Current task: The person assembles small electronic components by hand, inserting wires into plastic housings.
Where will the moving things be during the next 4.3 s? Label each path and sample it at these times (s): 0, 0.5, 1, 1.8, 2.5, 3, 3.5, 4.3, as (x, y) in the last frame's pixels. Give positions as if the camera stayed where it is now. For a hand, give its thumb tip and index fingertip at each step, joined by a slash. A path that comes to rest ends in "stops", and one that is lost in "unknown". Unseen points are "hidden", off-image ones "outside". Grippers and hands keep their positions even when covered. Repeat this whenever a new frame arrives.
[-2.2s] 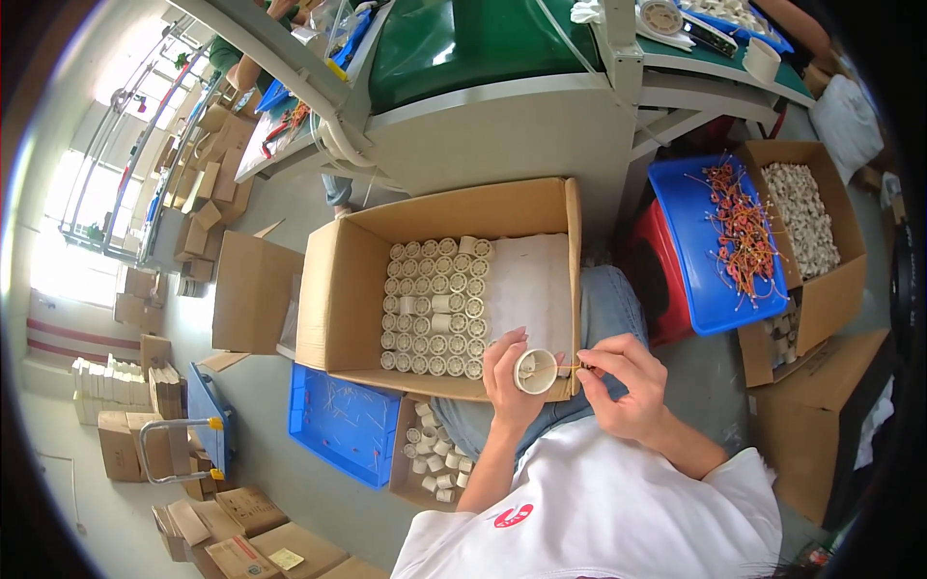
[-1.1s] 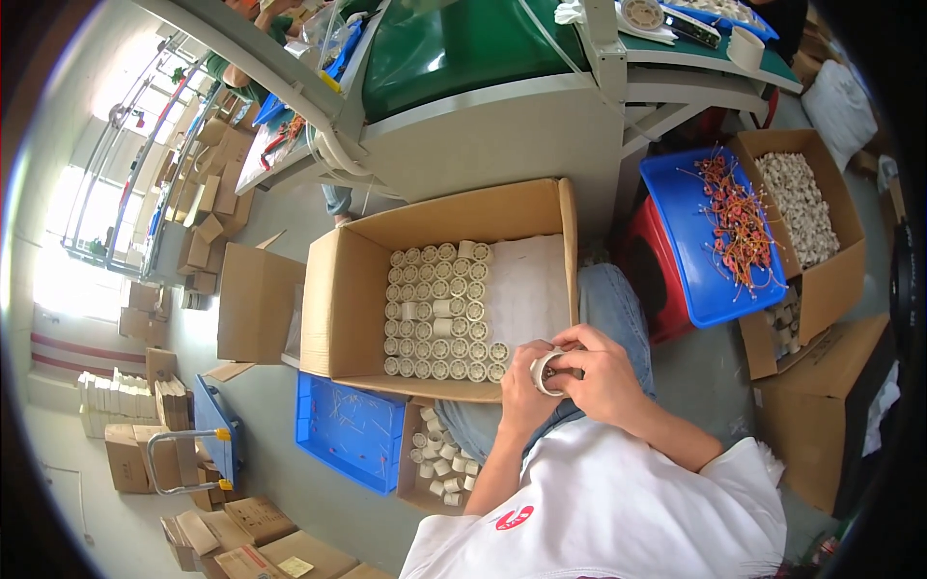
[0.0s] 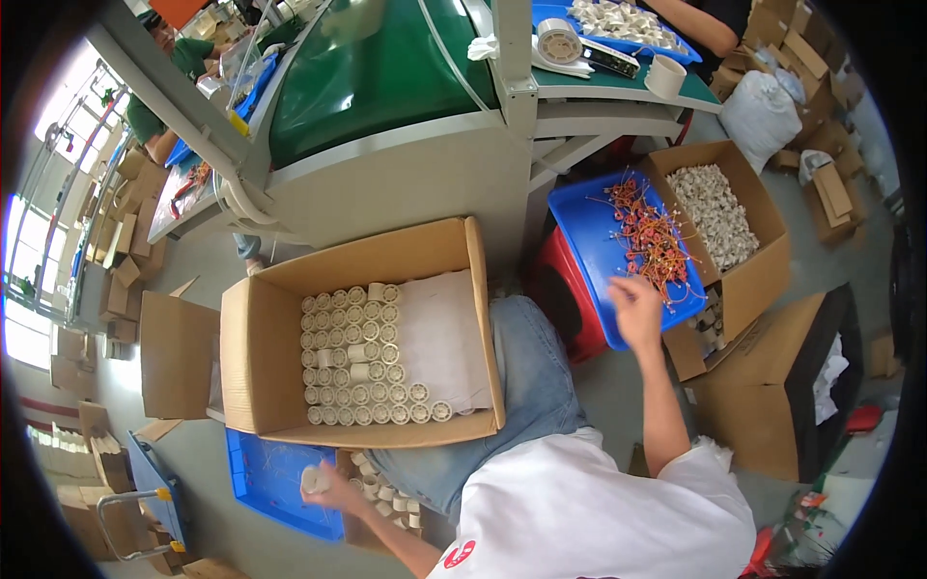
red component with orange wires: hidden hidden (645, 273) (651, 278) (377, 300) hidden hidden hidden
left hand: (330, 464)/(308, 478) (335, 496)/(325, 516) (396, 351)/(384, 334) (394, 350)/(387, 340) (374, 398)/(371, 384) (395, 385)/(382, 380) (386, 392)/(373, 387) (383, 398)/(374, 392)
right hand: (607, 292)/(606, 282) (622, 267)/(625, 261) (653, 275)/(655, 262) (660, 287)/(664, 270) (390, 298)/(379, 289) (169, 199)/(156, 191) unknown

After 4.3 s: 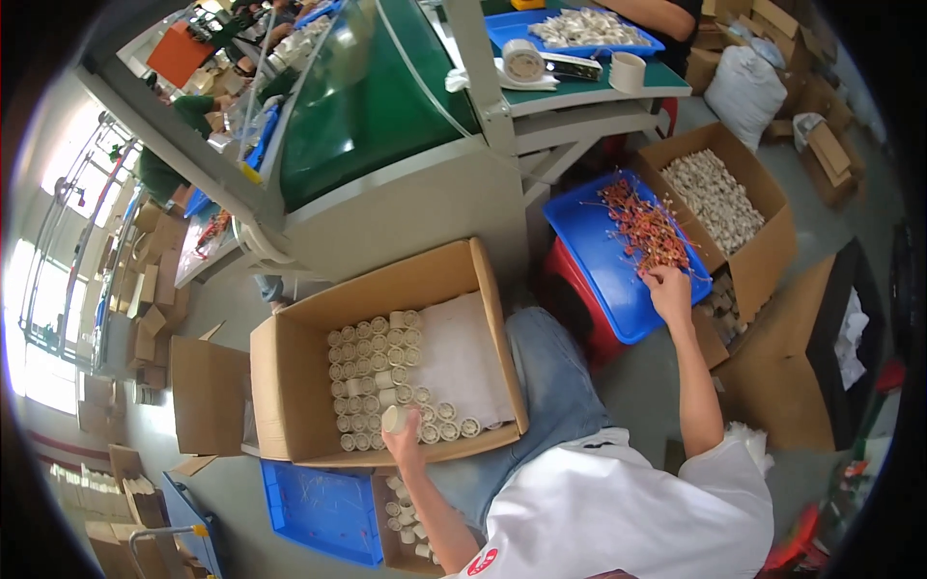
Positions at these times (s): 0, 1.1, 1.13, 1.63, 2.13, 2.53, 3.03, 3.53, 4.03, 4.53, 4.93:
white cylindrical plastic housing: (395, 420) (518, 406) (514, 411) (472, 419) (480, 420) (482, 424) (493, 415) (494, 417) (495, 422) (485, 416) hidden
red component with orange wires: hidden (542, 372) (538, 375) (518, 398) (510, 405) (510, 403) hidden hidden hidden hidden hidden
left hand: (414, 414)/(405, 409) (542, 415)/(516, 388) (534, 422)/(509, 394) (499, 405)/(457, 395) (497, 407)/(466, 396) (501, 412)/(472, 399) (508, 412)/(487, 391) (512, 416)/(493, 392) (516, 420)/(498, 397) (508, 420)/(478, 397) (379, 505)/(365, 518)
right hand: (650, 280)/(652, 273) (548, 382)/(539, 363) (544, 386)/(534, 367) (532, 397)/(527, 378) (517, 410)/(512, 392) (519, 408)/(520, 394) (498, 421)/(489, 410) (499, 423)/(491, 413) (498, 424)/(490, 416) (505, 420)/(489, 406) (643, 289)/(648, 276)

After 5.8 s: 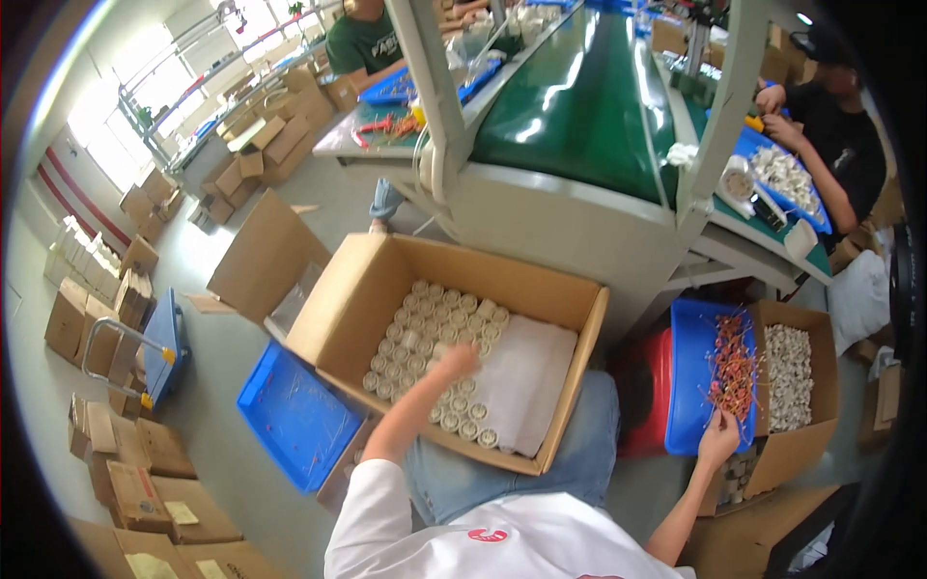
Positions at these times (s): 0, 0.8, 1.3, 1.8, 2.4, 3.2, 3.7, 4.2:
white cylindrical plastic housing: hidden (538, 364) (532, 446) (530, 455) (532, 434) (551, 439) (546, 439) (544, 442)
left hand: (489, 366)/(486, 349) (541, 374)/(548, 361) (546, 470)/(549, 443) (545, 470)/(542, 438) (544, 438)/(532, 408) (554, 441)/(557, 419) (554, 441)/(554, 420) (559, 447)/(556, 424)
right hand: (725, 422)/(727, 421) (728, 422)/(732, 413) (579, 443)/(571, 434) (580, 440)/(582, 425) (583, 440)/(586, 425) (561, 446)/(558, 437) (552, 442)/(549, 433) (549, 445)/(550, 435)

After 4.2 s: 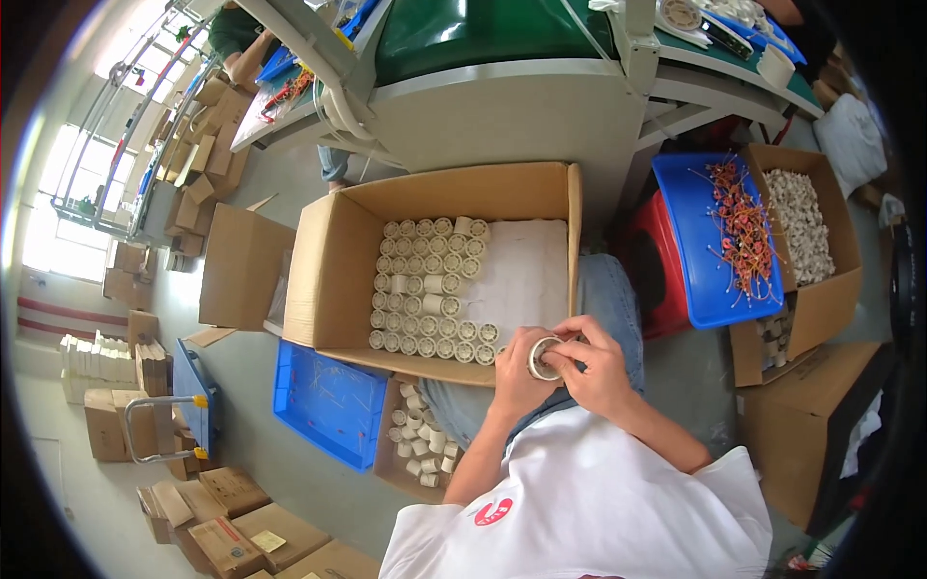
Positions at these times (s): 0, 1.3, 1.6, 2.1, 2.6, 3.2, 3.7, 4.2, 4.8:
white cylindrical plastic housing: (546, 359) (554, 361) (547, 360) (403, 376) hidden hidden hidden hidden hidden
white cylindrical plastic housing: (488, 333) (488, 333) (488, 333) (488, 333) (488, 333) (503, 304) (518, 275) (555, 369) (541, 349)
red component with orange wires: hidden hidden hidden hidden hidden hidden (720, 279) (588, 340) (588, 348)
left hand: (566, 358)/(552, 335) (563, 355)/(556, 334) (564, 355)/(554, 339) (427, 360)/(392, 363) (399, 419)/(376, 437) (509, 337)/(496, 325) (528, 301)/(521, 277) (565, 374)/(560, 347) (562, 342)/(529, 322)
right hand: (551, 361)/(548, 349) (556, 365)/(551, 357) (553, 363)/(547, 357) (641, 280)/(641, 267) (734, 258)/(736, 253) (764, 289)/(773, 275) (733, 300)/(737, 281) (601, 346)/(593, 332) (593, 353)/(601, 335)

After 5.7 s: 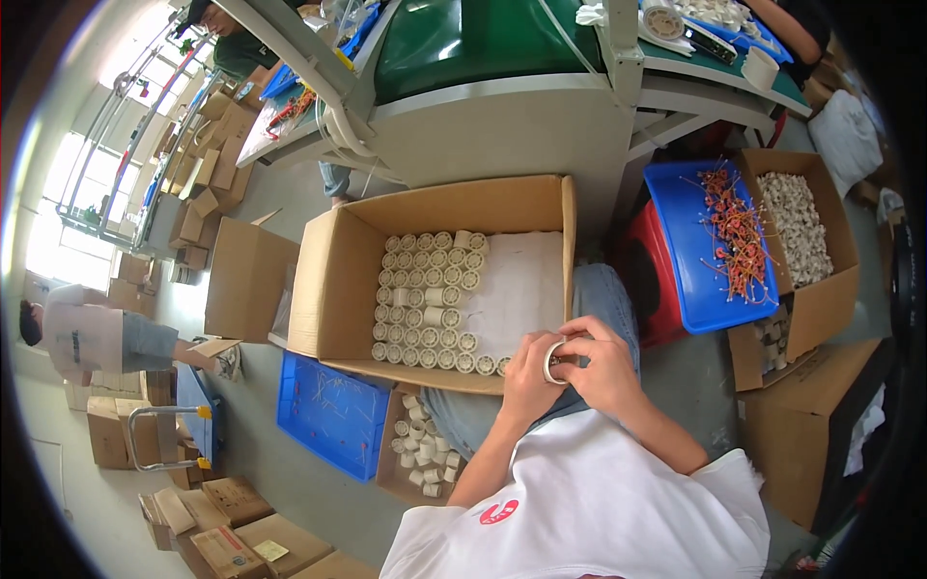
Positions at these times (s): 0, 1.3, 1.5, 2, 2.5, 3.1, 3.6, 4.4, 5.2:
white cylindrical plastic housing: (558, 363) (508, 261) (434, 116) (393, 30) (408, 11) stops
white cylindrical plastic housing: (506, 367) (506, 367) (506, 367) (506, 367) (506, 367) (521, 311) (580, 355) (545, 354) (561, 359)
left hand: (566, 362)/(557, 336) (532, 274)/(496, 247) (461, 131)/(425, 112) (427, 46)/(389, 30) (518, 364)/(508, 349) (520, 319)/(519, 308) (600, 368)/(586, 333) (570, 357)/(537, 329) (573, 360)/(563, 331)
right hand: (557, 372)/(557, 357) (614, 325)/(616, 297) (663, 321)/(667, 298) (719, 294)/(727, 277) (713, 293)/(721, 277) (716, 258)/(715, 251) (705, 283)/(707, 269) (607, 352)/(607, 333) (587, 361)/(582, 348)

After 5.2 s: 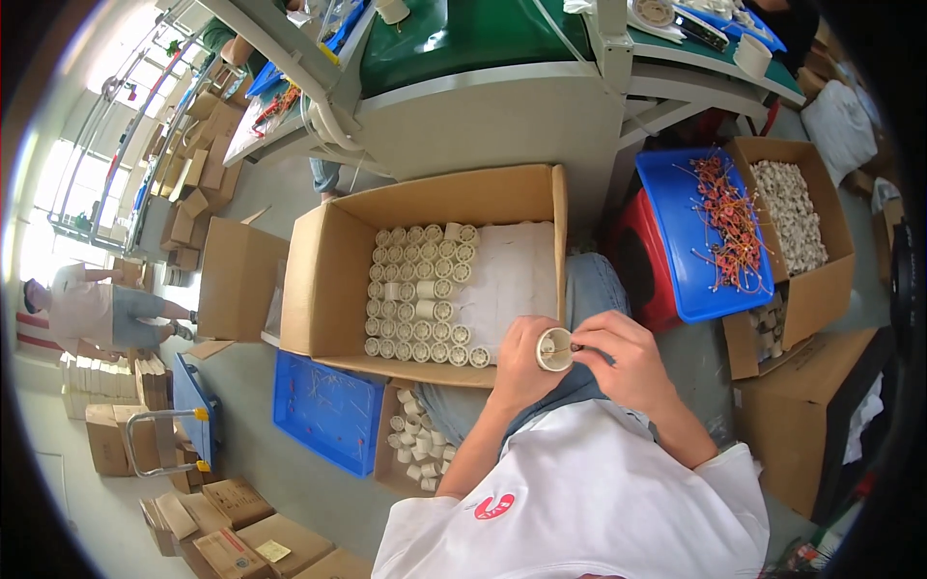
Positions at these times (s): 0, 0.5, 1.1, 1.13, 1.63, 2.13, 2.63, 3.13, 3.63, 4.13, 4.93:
white cylindrical plastic housing: (555, 350) (559, 352) (563, 354) (564, 353) (569, 340) (393, 54) (381, 32) stops
white cylindrical plastic housing: (461, 272) (461, 272) (461, 272) (461, 272) (461, 272) hidden hidden hidden (502, 272) (576, 360) (539, 330)
red component with orange wires: hidden hidden hidden hidden hidden hidden hidden hidden (683, 276) (587, 324) (579, 332)
left hand: (567, 351)/(556, 322) (573, 350)/(565, 329) (573, 350)/(570, 331) (573, 349)/(570, 331) (576, 340)/(574, 318) (421, 59)/(380, 46) (473, 173)/(462, 156) (467, 283)/(467, 271) (504, 289)/(494, 277) (585, 363)/(572, 336) (552, 332)/(525, 302)
right hand: (581, 353)/(577, 339) (563, 360)/(560, 347) (564, 356)/(558, 347) (564, 355)/(558, 347) (568, 344)/(565, 336) (718, 259)/(723, 246) (730, 258)/(734, 242) (749, 258)/(744, 247) (708, 280)/(695, 266) (601, 321)/(586, 313) (590, 336)/(591, 322)

